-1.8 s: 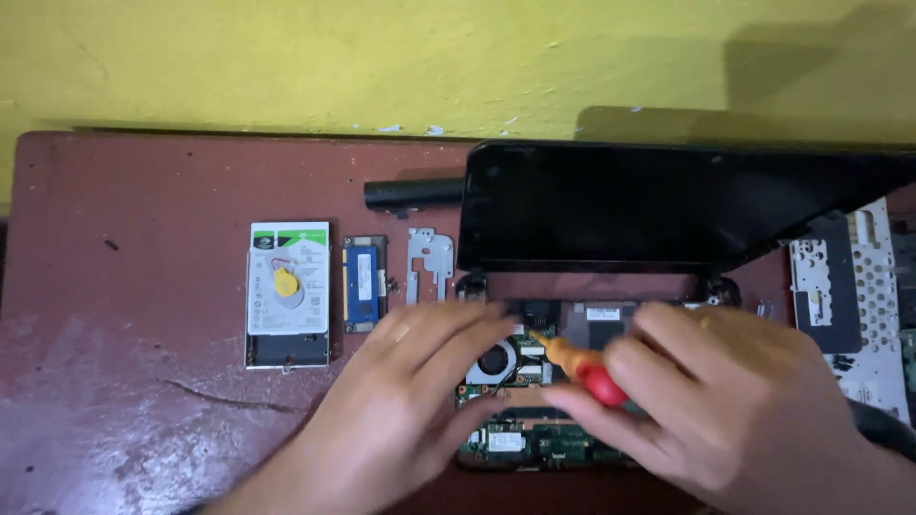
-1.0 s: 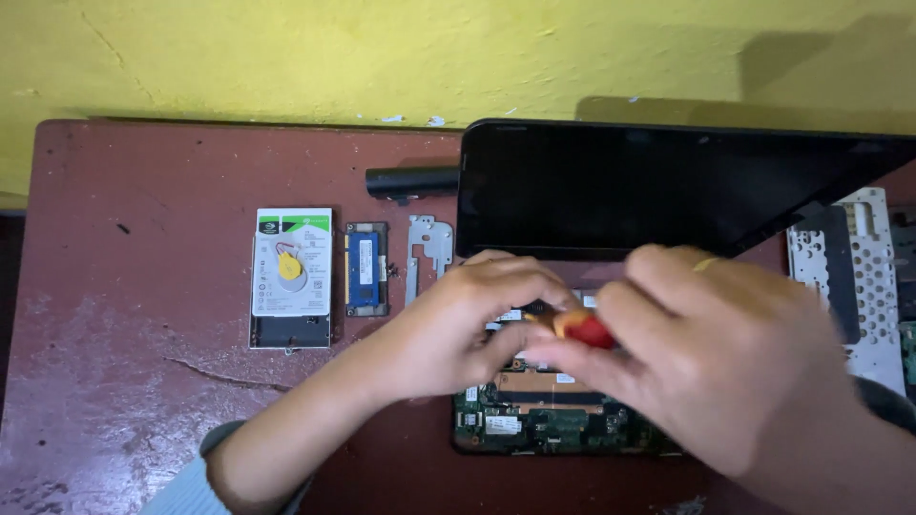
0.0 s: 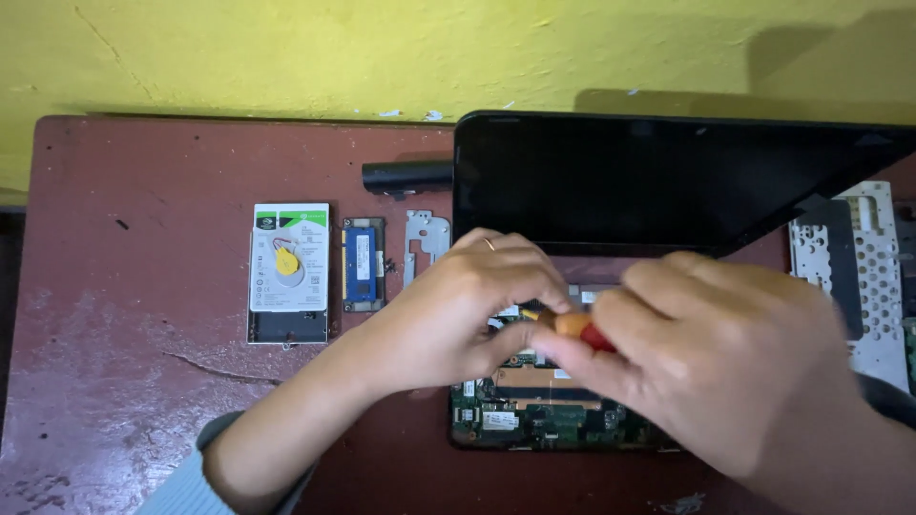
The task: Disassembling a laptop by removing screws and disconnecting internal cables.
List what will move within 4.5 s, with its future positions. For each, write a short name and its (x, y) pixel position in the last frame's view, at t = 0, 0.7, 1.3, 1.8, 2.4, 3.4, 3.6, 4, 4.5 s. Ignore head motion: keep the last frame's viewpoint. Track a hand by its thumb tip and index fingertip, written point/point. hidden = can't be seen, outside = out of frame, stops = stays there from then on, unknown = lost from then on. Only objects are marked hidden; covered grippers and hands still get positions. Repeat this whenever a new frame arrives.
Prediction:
yellow screwdriver with red cap: (572, 326) (554, 333) (538, 338) (645, 369) (588, 397) (765, 507) (766, 502) (745, 503) (727, 505)
left hand: (554, 344)/(565, 321) (554, 336)/(558, 329) (472, 327)/(511, 279) (317, 430)/(317, 405) (355, 420)/(342, 424) (583, 510)/(551, 509) (580, 507)/(553, 505) (595, 510)/(559, 506) (601, 509)/(561, 507)
right hand: (528, 347)/(646, 348) (580, 384)/(551, 296) (531, 362)/(546, 314) (658, 365)/(635, 348) (588, 390)/(635, 363) (845, 478)/(723, 467) outside/(799, 492) (842, 481)/(719, 468) (809, 495)/(706, 467)

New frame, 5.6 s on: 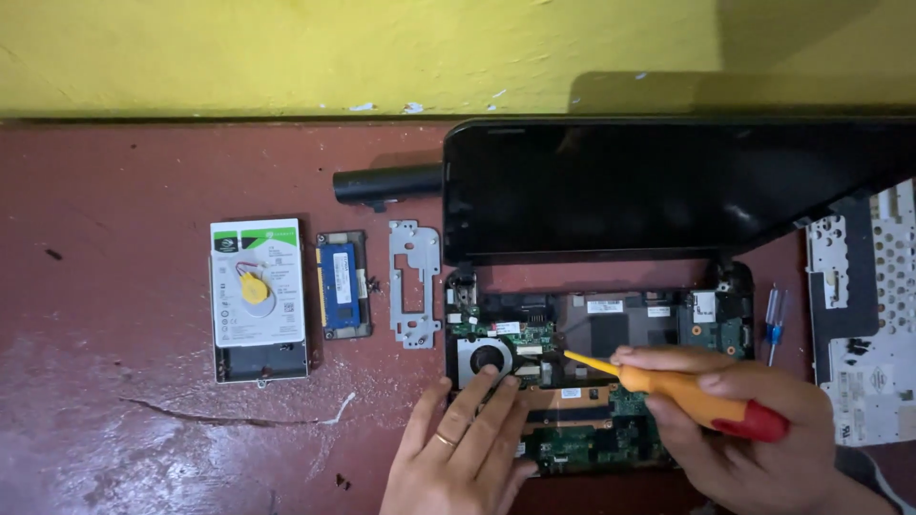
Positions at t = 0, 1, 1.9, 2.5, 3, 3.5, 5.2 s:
yellow screwdriver with red cap: (676, 392) (621, 394) (646, 411) (642, 402) (634, 402) (645, 407) (618, 374)
left hand: (542, 462)/(527, 410) (553, 454)/(579, 379) (650, 438)/(648, 402) (645, 459)/(651, 401) (633, 434)/(656, 378) (626, 461)/(662, 362) (283, 502)/(275, 460)
right hand: (659, 411)/(692, 372) (645, 437)/(642, 374) (626, 425)/(704, 418) (586, 471)/(713, 406) (596, 423)/(700, 430) (661, 429)/(642, 382) (626, 389)/(669, 334)

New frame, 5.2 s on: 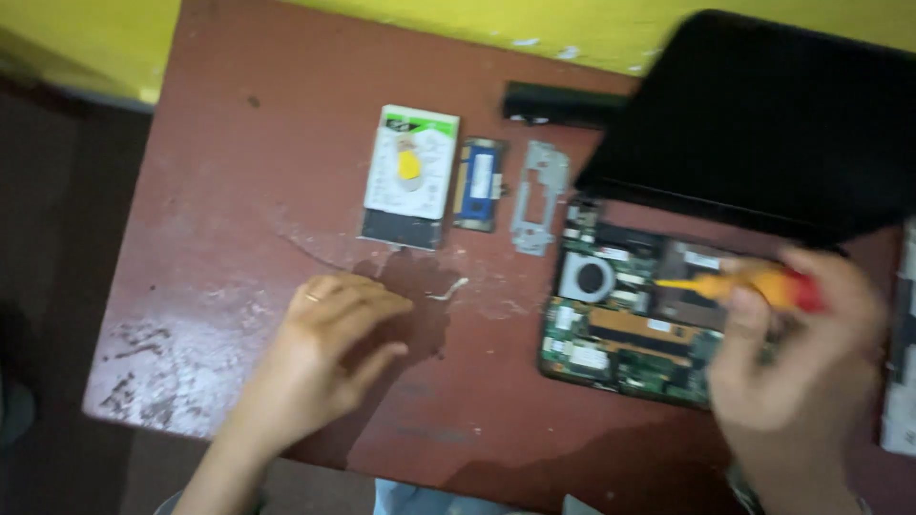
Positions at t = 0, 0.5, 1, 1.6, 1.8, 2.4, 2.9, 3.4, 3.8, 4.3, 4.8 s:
yellow screwdriver with red cap: (744, 288) (763, 322) (772, 341) (787, 469) (777, 472) (743, 470) (735, 475) (759, 415) (694, 327) (676, 350) (637, 324)
tiny black screw: hidden hidden hidden (670, 382) (674, 384) (632, 371) (616, 370) (610, 337) (590, 283) (573, 306) (564, 277)
left hand: (403, 348)/(408, 308) (415, 334)/(431, 334) (453, 298)/(457, 304) (677, 391)/(648, 381) (682, 398)/(659, 385) (628, 377)/(619, 365) (619, 378)/(609, 361) (591, 327)/(572, 294) (605, 380)/(582, 344) (597, 371)/(573, 338) (596, 371)/(576, 341)

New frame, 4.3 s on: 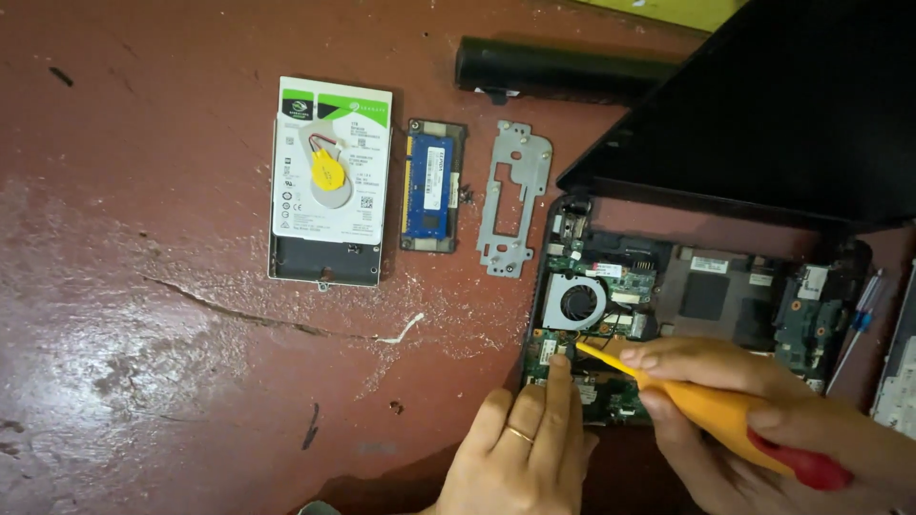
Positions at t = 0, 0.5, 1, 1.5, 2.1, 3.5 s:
yellow screwdriver with red cap: (701, 408) (676, 427) (657, 413) (690, 461) (711, 465) (678, 420)
left hand: (601, 425)/(570, 382) (600, 430)/(573, 387) (628, 492)/(662, 386) (681, 483)/(678, 452) (621, 440)/(761, 375) (671, 426)/(680, 392)
right hand: (647, 388)/(644, 346) (627, 435)/(677, 415) (664, 452)/(684, 382) outside outside/(725, 479) (658, 464)/(712, 412)

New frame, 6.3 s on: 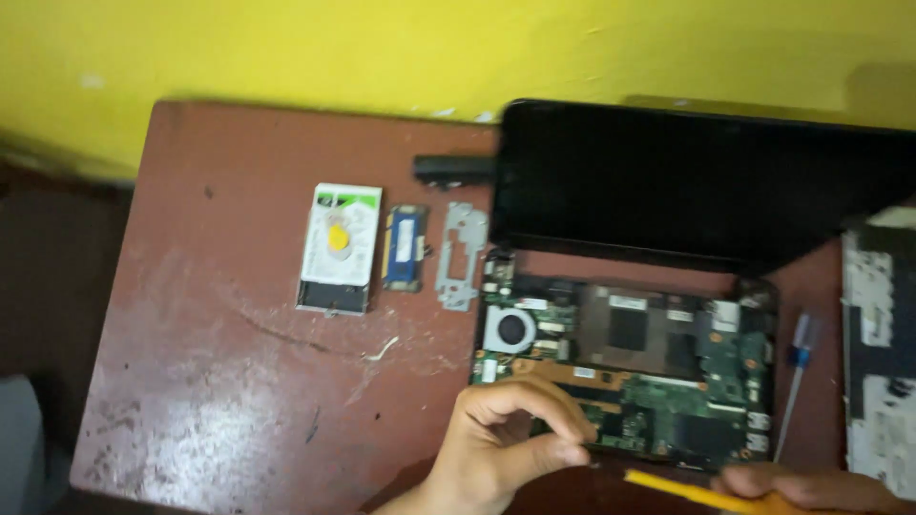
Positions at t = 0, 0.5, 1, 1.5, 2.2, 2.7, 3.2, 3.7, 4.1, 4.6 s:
yellow screwdriver with red cap: hidden outside outside outside (566, 469) (524, 482) (488, 477) (467, 491) (476, 475) (468, 460)
tiny black screw: hidden (581, 454) (576, 438) (677, 442) hidden hidden hidden hidden hidden hidden
left hand: (580, 448)/(570, 434) (581, 454)/(572, 442) (580, 438)/(578, 431) (452, 357)/(442, 329) (404, 345)/(424, 337) (353, 352)/(380, 341) (472, 493)/(483, 448) (462, 477)/(513, 443) (469, 487)/(484, 476) (470, 494)/(507, 454)

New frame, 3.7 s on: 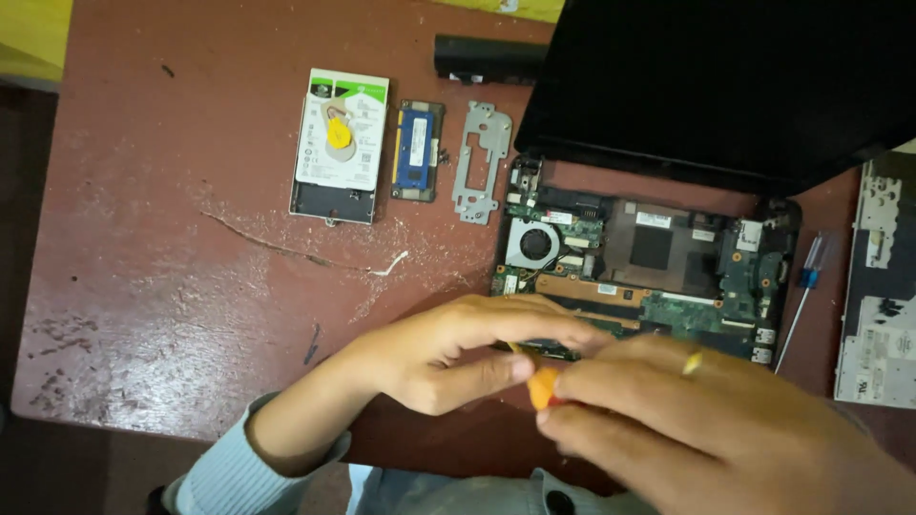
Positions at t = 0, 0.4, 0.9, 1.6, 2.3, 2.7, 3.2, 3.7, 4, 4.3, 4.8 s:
yellow screwdriver with red cap: (542, 385) (551, 369) (541, 354) (545, 351) (528, 362) (535, 362) (541, 373) (577, 391) outside (883, 350) (791, 353)
left hand: (532, 372)/(590, 336) (545, 381)/(547, 375) (540, 390)/(569, 354) (538, 365)/(554, 358) (531, 380)/(541, 362) (538, 381)/(555, 365) (537, 381)/(571, 370) (543, 400)/(578, 317) (500, 364)/(540, 236) (514, 366)/(540, 226) (513, 369)/(543, 228)
right hand: (579, 456)/(549, 420) (516, 439)/(571, 369) (483, 420)/(549, 328) (551, 479)/(533, 369) (572, 510)/(511, 373) outside/(520, 376) (537, 441)/(534, 376) (574, 434)/(586, 413) outside (903, 310)/outside (764, 329)/(762, 298)

